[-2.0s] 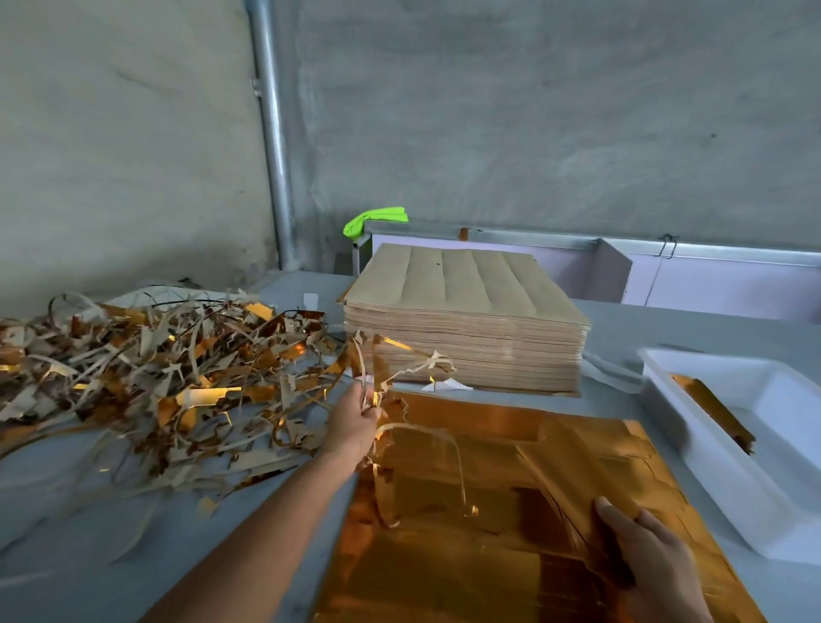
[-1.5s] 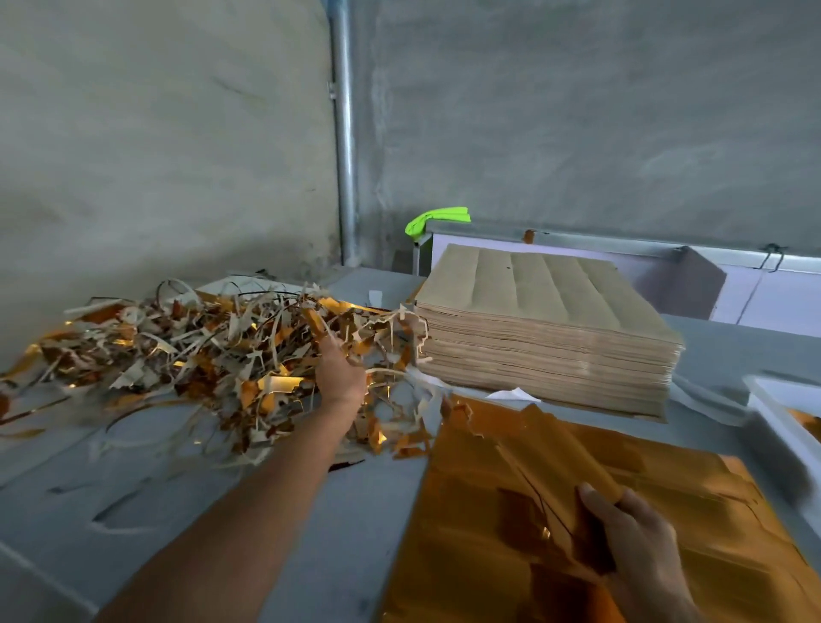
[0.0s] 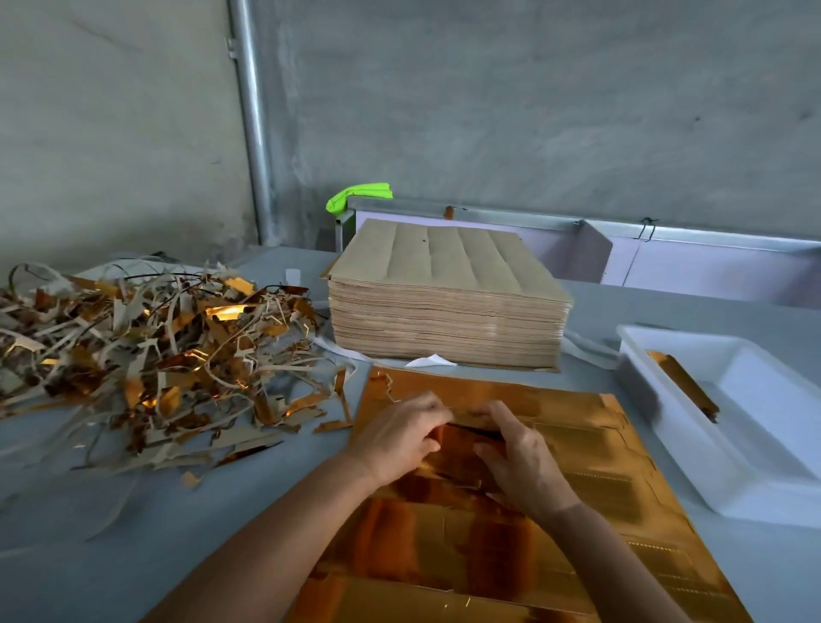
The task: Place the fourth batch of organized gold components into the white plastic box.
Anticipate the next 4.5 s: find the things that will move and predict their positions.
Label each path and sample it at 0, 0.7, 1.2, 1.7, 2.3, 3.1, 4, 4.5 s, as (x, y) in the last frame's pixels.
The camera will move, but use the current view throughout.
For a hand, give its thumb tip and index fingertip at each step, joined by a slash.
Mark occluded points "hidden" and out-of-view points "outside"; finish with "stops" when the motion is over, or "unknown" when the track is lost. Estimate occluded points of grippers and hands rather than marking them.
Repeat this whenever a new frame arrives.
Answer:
stack of gold cut-out pieces: (462, 443) (467, 439) (475, 440) (478, 441) (480, 442) (495, 430) (646, 366) (690, 374)
left hand: (442, 442)/(460, 413) (436, 439)/(442, 412) (448, 443)/(463, 410) (453, 410)/(455, 414) (469, 444)/(465, 424) (459, 437)/(469, 435) (630, 382)/(636, 381) (690, 375)/(674, 351)
right hand: (480, 438)/(468, 410) (508, 422)/(500, 437) (521, 409)/(500, 425) (526, 409)/(500, 442) (524, 405)/(489, 427) (513, 435)/(507, 420) (678, 391)/(670, 375) (735, 394)/(732, 382)

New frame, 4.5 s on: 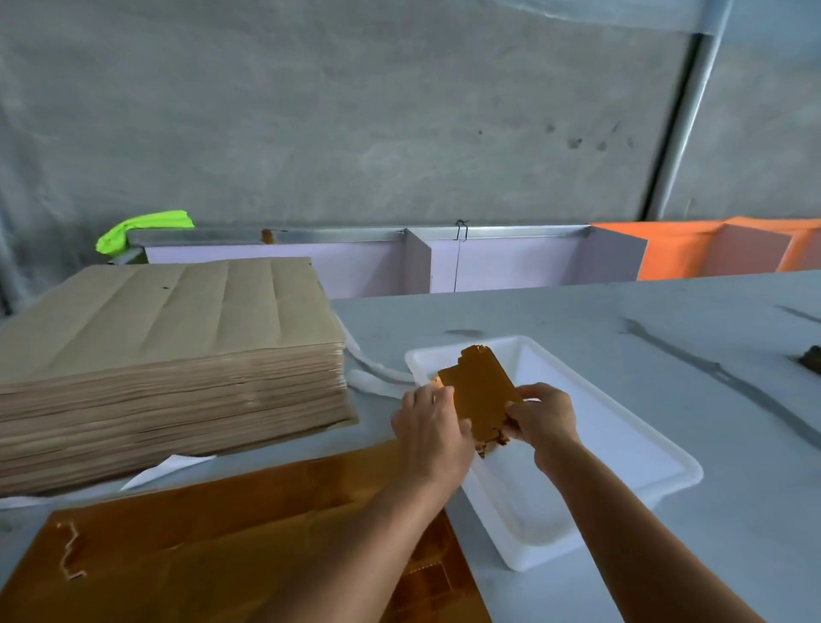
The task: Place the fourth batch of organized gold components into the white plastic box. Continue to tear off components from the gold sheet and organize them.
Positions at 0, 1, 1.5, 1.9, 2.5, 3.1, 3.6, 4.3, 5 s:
stack of gold cut-out pieces: (478, 392) (462, 394) (471, 404) stops
large die-cut gold sheet: (250, 552) (250, 552) (250, 552) (250, 552) (250, 552) outside outside outside outside
left hand: (467, 405)/(451, 377) (474, 418)/(466, 414) (230, 524)/(205, 491) (1, 578)/(3, 574) outside outside outside outside outside
right hand: (514, 409)/(510, 395) (483, 429)/(472, 434) (390, 428)/(378, 414) (360, 578)/(338, 560) outside outside outside outside (496, 613)/(488, 610)

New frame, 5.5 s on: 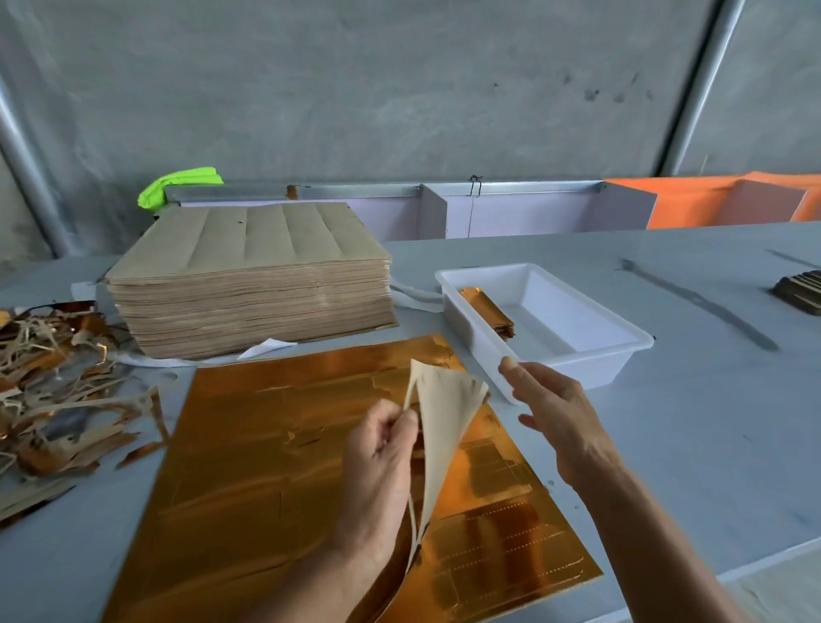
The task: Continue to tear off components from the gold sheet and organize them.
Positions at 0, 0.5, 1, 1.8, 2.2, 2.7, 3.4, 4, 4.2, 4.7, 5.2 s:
large die-cut gold sheet: (308, 469) (337, 460) (344, 454) (352, 450) (345, 441) (337, 443) (339, 442) (339, 436) (339, 439) (339, 443) (320, 453)
bunch of gold cut-out pieces: hidden hidden hidden hidden hidden hidden hidden hidden hidden (375, 302) (438, 309)
left hand: (412, 407)/(425, 429) (497, 480)/(488, 505) (401, 330)/(381, 333) (359, 313)/(373, 325) (360, 322)/(382, 323) (351, 300)/(336, 309) (335, 309)/(333, 323) (331, 310)/(331, 321) (333, 308)/(336, 308) (325, 317)/(325, 325) (243, 349)/(250, 356)
right hand: (503, 353)/(492, 368) (468, 400)/(459, 393) (384, 397)/(364, 391) (384, 315)/(372, 302) (365, 309)/(353, 295) (359, 294)/(347, 293) (344, 320)/(355, 285) (352, 286)/(344, 287) (341, 294)/(337, 305) (395, 277)/(389, 274) (471, 295)/(474, 289)

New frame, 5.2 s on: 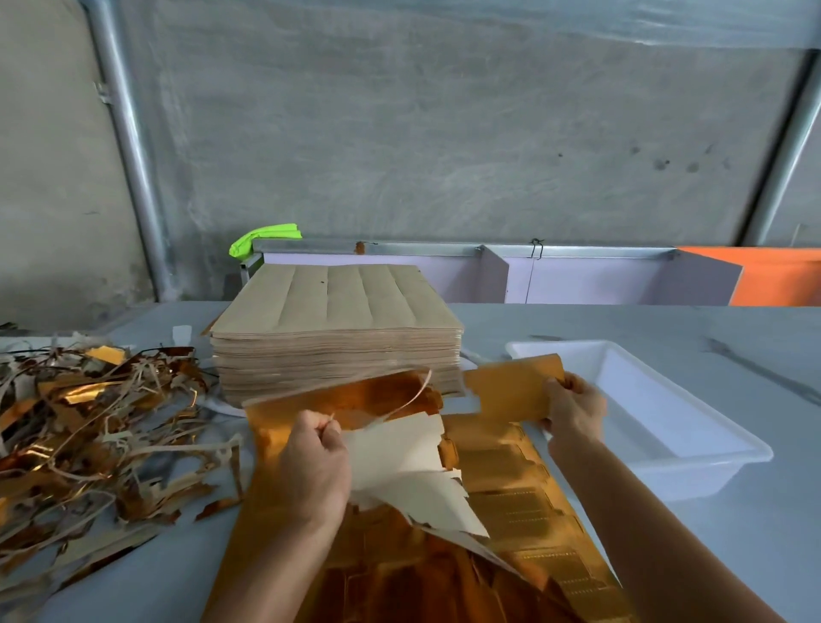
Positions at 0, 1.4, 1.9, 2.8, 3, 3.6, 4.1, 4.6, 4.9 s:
large die-cut gold sheet: (372, 520) (403, 549) (410, 554) (417, 593) (424, 614) (403, 573) (408, 565) (404, 567) (390, 560)
bunch of gold cut-out pieces: (516, 388) (453, 424) (469, 445) (595, 557) (637, 561) (638, 534) (593, 557) (593, 588) (600, 595)
left hand: (327, 417)/(332, 424) (399, 417)/(400, 393) (437, 429)/(412, 376) (547, 493)/(563, 490) (590, 523)/(600, 484) (601, 477)/(590, 459) (567, 451)/(570, 466) (542, 481)/(573, 488) (453, 453)/(470, 453)
right hand: (553, 378)/(555, 371) (462, 434)/(443, 419) (449, 458)/(441, 430) (608, 511)/(563, 505) (587, 540)/(579, 485) (632, 497)/(603, 496) (547, 524)/(560, 491) (541, 543)/(553, 510) (630, 567)/(600, 572)

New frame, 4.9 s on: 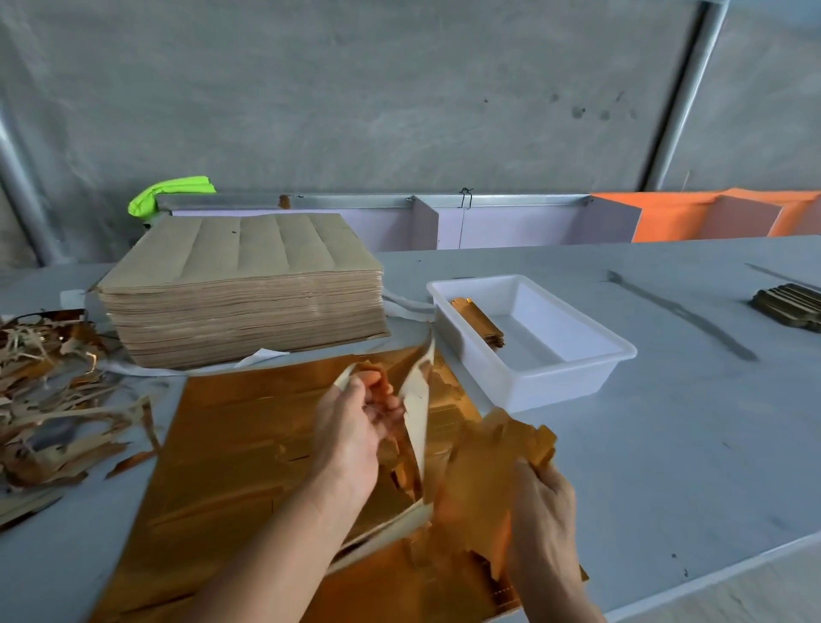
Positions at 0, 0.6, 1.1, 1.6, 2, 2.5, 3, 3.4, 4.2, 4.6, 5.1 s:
large die-cut gold sheet: (308, 475) (304, 479) (312, 481) (307, 479) (309, 492) (321, 488) (328, 484) (317, 478) (301, 479) stops
bunch of gold cut-out pieces: (494, 475) (464, 439) (472, 420) (448, 432) (536, 431) (406, 375) (429, 374) (432, 379) (457, 388) (522, 362) (390, 368)
left hand: (364, 375)/(381, 374) (430, 394)/(432, 405) (432, 429)/(437, 408) (435, 403)/(421, 390) (324, 386)/(324, 379) (376, 371)/(381, 372) (375, 390)/(371, 386) (352, 355)/(362, 370) (420, 477)/(397, 431) (396, 424)/(372, 446) (345, 402)/(296, 389)
right hand: (518, 450)/(494, 457) (483, 424)/(485, 368) (454, 434)/(488, 380) (451, 434)/(435, 444) (561, 429)/(546, 434) (397, 395)/(383, 381) (428, 387)/(416, 389) (449, 387)/(440, 387) (473, 381)/(473, 380) (540, 354)/(525, 354) (403, 381)/(396, 374)

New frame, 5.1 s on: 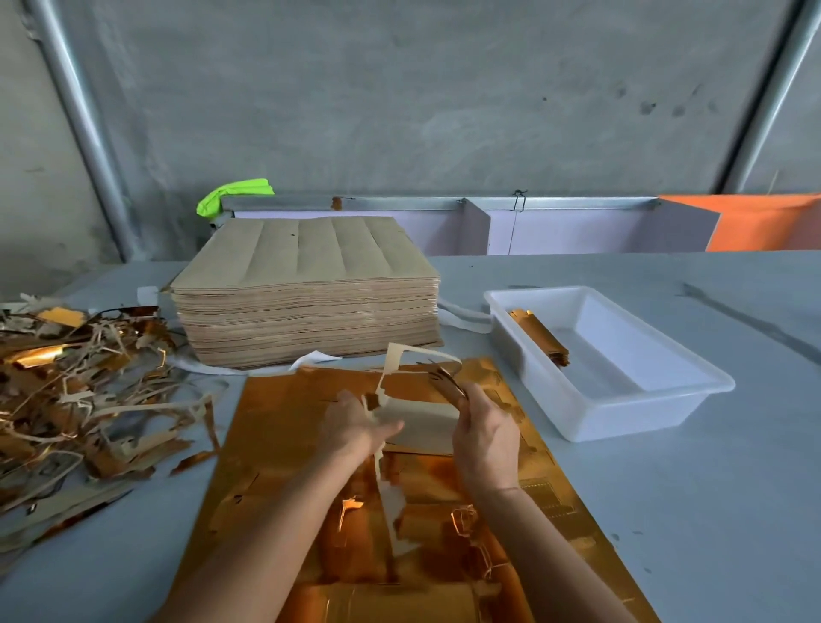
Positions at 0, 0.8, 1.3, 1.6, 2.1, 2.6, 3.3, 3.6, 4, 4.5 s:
large die-cut gold sheet: (353, 495) (362, 497) (369, 507) (384, 492) (380, 499) (373, 489) (345, 526) (341, 535) (338, 544) (339, 543)
bunch of gold cut-out pieces: (449, 385) (444, 391) (483, 395) (565, 403) (529, 377) (550, 392) (581, 453) (563, 468) (498, 495) (502, 491)
left hand: (398, 417)/(349, 398) (403, 367)/(410, 379) (399, 363)/(408, 371) (304, 370)/(318, 371) (464, 438)/(458, 340) (425, 409)/(421, 401) outside/(554, 604) (480, 533)/(476, 554) (435, 459)/(438, 474) (419, 447)/(429, 459)
right hand: (463, 401)/(455, 392) (461, 402)/(446, 384) (486, 404)/(473, 405) (574, 397)/(575, 401) (527, 373)/(512, 378) (562, 382)/(556, 385) (592, 438)/(586, 445) (574, 457)/(559, 479) (482, 489)/(460, 523) (466, 522)/(447, 533)

